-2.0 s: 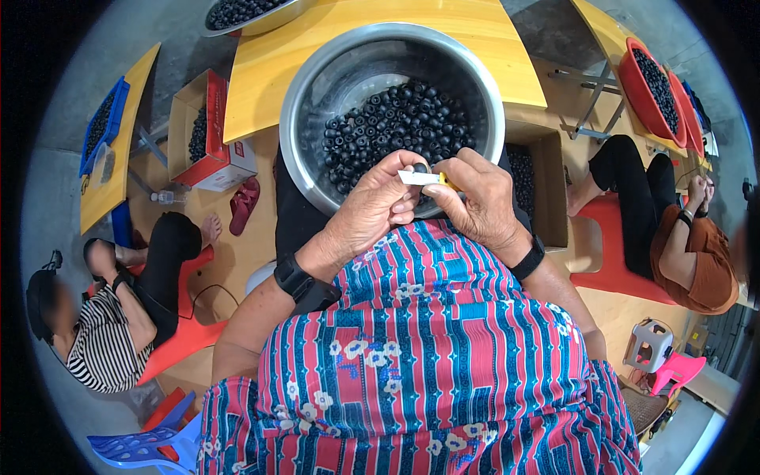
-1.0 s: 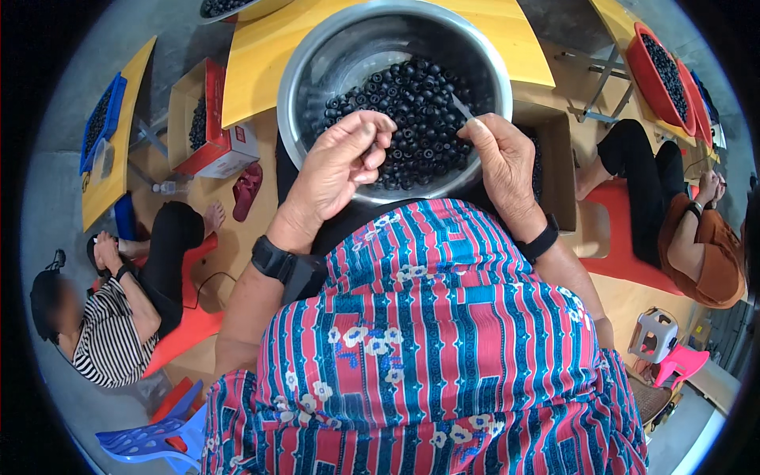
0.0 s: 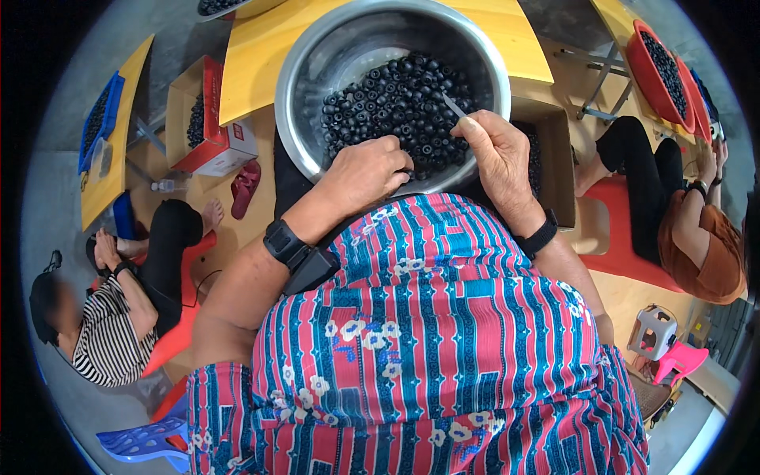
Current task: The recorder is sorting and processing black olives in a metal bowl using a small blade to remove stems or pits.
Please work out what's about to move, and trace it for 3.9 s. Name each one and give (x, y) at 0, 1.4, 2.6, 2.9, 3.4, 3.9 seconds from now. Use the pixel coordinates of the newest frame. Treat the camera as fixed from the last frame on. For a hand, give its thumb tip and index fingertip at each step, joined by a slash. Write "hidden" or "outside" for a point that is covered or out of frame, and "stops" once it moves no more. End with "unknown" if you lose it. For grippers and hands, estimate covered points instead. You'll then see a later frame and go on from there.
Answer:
small knife with yellow handle: (462, 115) (450, 140) (432, 152) (445, 125) (433, 155) (429, 164)
black olive: hidden (414, 145) (414, 142) (408, 142) (408, 140) (400, 133)
left hand: (403, 179)/(405, 167) (403, 138)/(419, 144) (403, 140)/(420, 149) (398, 135)/(417, 147) (394, 134)/(417, 138) (388, 129)/(411, 135)
right hand: (462, 123)/(460, 134) (437, 160)/(446, 143) (425, 161)/(440, 151) (442, 137)/(446, 134) (425, 166)/(413, 126) (429, 171)/(408, 130)

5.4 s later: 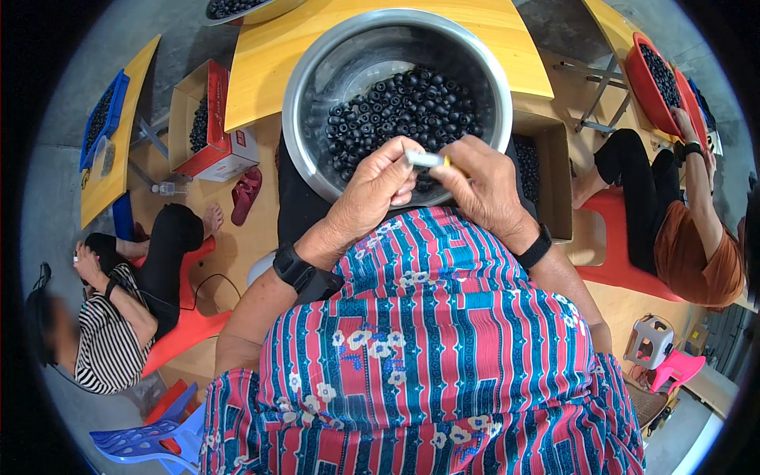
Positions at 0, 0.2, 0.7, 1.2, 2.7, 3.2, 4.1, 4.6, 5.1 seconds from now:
small knife with yellow handle: (443, 160) (460, 136) (462, 134) (459, 135) (438, 170) (438, 168) (451, 139) (439, 163) (431, 176)
left hand: (407, 154)/(423, 162) (396, 145)/(415, 155) (386, 172)/(390, 165) (384, 178)/(389, 164) (400, 155)/(415, 154) (403, 158)/(418, 158) (403, 157)/(420, 163) (398, 152)/(417, 154) (394, 149)/(414, 150)
right hand: (435, 169)/(448, 160) (453, 144)/(462, 149) (457, 141)/(463, 151) (455, 144)/(462, 151) (432, 181)/(441, 170) (429, 180)/(442, 169) (443, 150)/(452, 151) (427, 175)/(419, 141) (427, 187)/(412, 148)

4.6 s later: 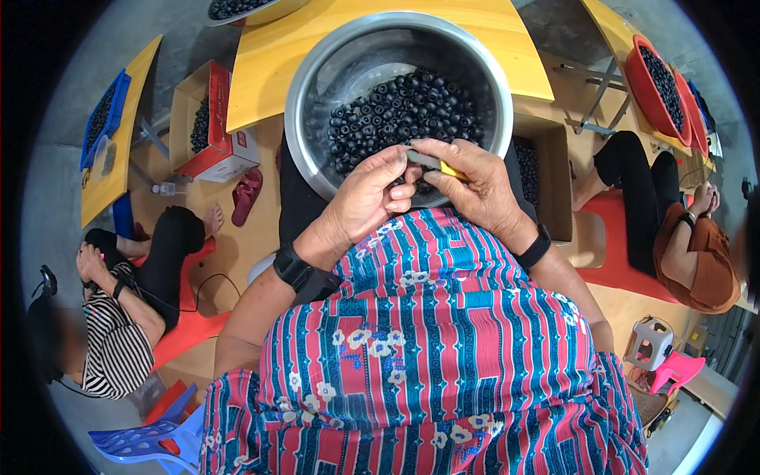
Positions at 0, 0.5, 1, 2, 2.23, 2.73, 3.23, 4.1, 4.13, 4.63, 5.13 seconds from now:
small knife with yellow handle: (441, 165) (432, 178) (441, 171) (464, 133) (468, 131) (469, 130) (467, 131) (467, 132) (468, 131) (455, 151) (446, 159)
black olive: (411, 158) (405, 154) (417, 159) (390, 164) hidden hidden hidden hidden hidden hidden hidden
left hand: (400, 154)/(418, 156) (396, 151)/(415, 153) (404, 160)/(420, 158) (378, 138)/(399, 149) (399, 159)/(404, 169) (419, 183)/(421, 170) (423, 179)/(415, 165) (421, 177)/(416, 166) (420, 174)/(415, 164) (415, 156)/(426, 165) (420, 159)/(433, 173)
right hand: (429, 177)/(421, 143) (428, 189)/(414, 150) (428, 185)/(439, 166) (461, 142)/(463, 144) (465, 139)/(465, 142) (469, 139)/(466, 142) (469, 141)/(465, 144) (470, 141)/(465, 143) (471, 141)/(465, 142) (435, 173)/(437, 149) (430, 176)/(429, 155)

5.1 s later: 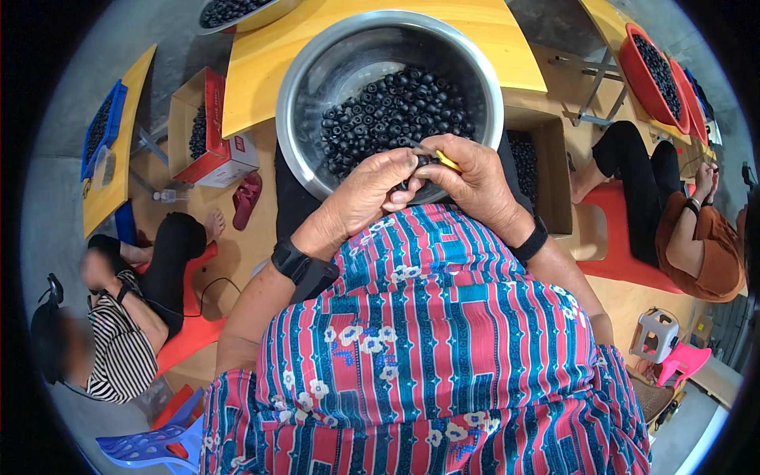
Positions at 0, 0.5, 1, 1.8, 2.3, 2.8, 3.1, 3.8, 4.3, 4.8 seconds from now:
small knife with yellow handle: (437, 154) (436, 161) (431, 167) (432, 165) (440, 141) (434, 161) (427, 170) (438, 152) (431, 165) (436, 156)
black olive: (422, 160) (407, 153) (410, 155) (411, 156) (409, 158) (407, 155) (399, 149) (405, 152) (409, 154) (411, 162)
left hand: (411, 156)/(425, 169) (395, 151)/(413, 157) (399, 152)/(415, 160) (399, 154)/(416, 162) (399, 153)/(415, 162) (393, 150)/(416, 148) (391, 145)/(411, 146) (393, 147)/(411, 151) (400, 151)/(414, 159) (401, 154)/(419, 159)
right hand: (422, 172)/(420, 151) (426, 175)/(438, 162) (423, 181)/(440, 166) (424, 176)/(439, 164) (437, 149)/(446, 156) (423, 174)/(413, 142) (428, 179)/(409, 140) (428, 167)/(423, 134) (421, 179)/(431, 160) (428, 167)/(435, 155)

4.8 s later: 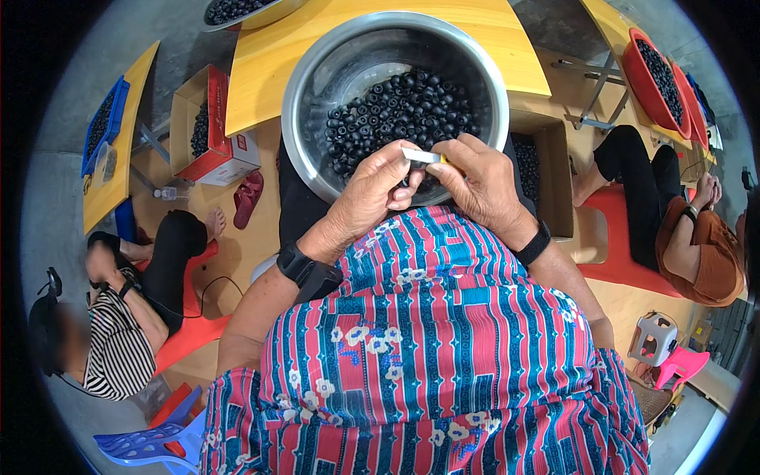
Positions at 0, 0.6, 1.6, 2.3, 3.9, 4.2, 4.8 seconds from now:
small knife with yellow handle: (441, 158) (446, 139) (438, 141) (457, 139) (449, 144) (436, 162) (433, 165)
black olive: (416, 163) (426, 150) hidden hidden hidden hidden hidden
left hand: (405, 155)/(423, 160) (416, 145)/(429, 152) (463, 100)/(476, 103) (410, 193)/(417, 176) (403, 155)/(422, 159) stops
right hand: (432, 169)/(439, 157) (438, 148)/(444, 147) (429, 149)/(431, 143) (449, 150)/(448, 142) (434, 162)/(437, 151) (429, 174)/(438, 166) (424, 176)/(437, 169)

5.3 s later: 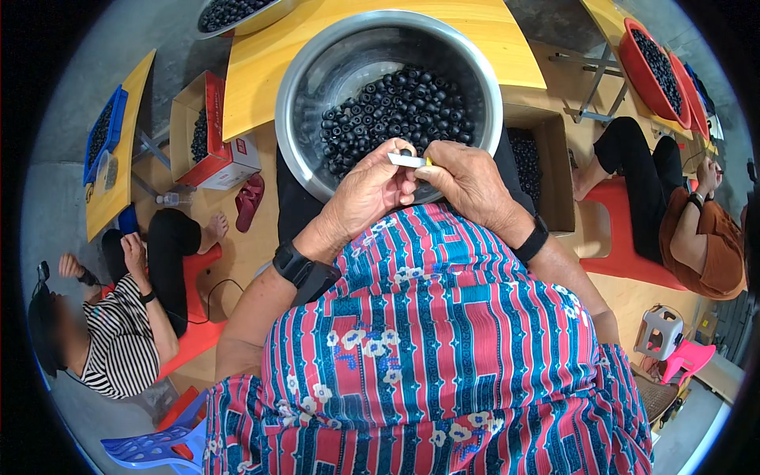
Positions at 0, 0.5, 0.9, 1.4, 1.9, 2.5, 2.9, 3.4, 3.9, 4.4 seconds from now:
small knife with yellow handle: (425, 163) (438, 141) (429, 163) (427, 162) (441, 143) (440, 140) (431, 161) (437, 170) (429, 165) (430, 164)
left hand: (396, 150)/(414, 158) (397, 149)/(412, 160) (396, 149)/(414, 155) (397, 150)/(414, 159) (394, 154)/(413, 161) (394, 149)/(412, 160) (393, 153)/(415, 152) (384, 146)/(401, 150) (395, 149)/(413, 158) (397, 151)/(415, 161)
right hand: (417, 172)/(436, 171) (438, 146)/(447, 156) (421, 173)/(435, 169) (421, 172)/(436, 168) (434, 149)/(450, 156) (431, 156)/(431, 149) (423, 172)/(409, 142) (424, 182)/(417, 161) (421, 177)/(429, 164) (422, 178)/(429, 162)

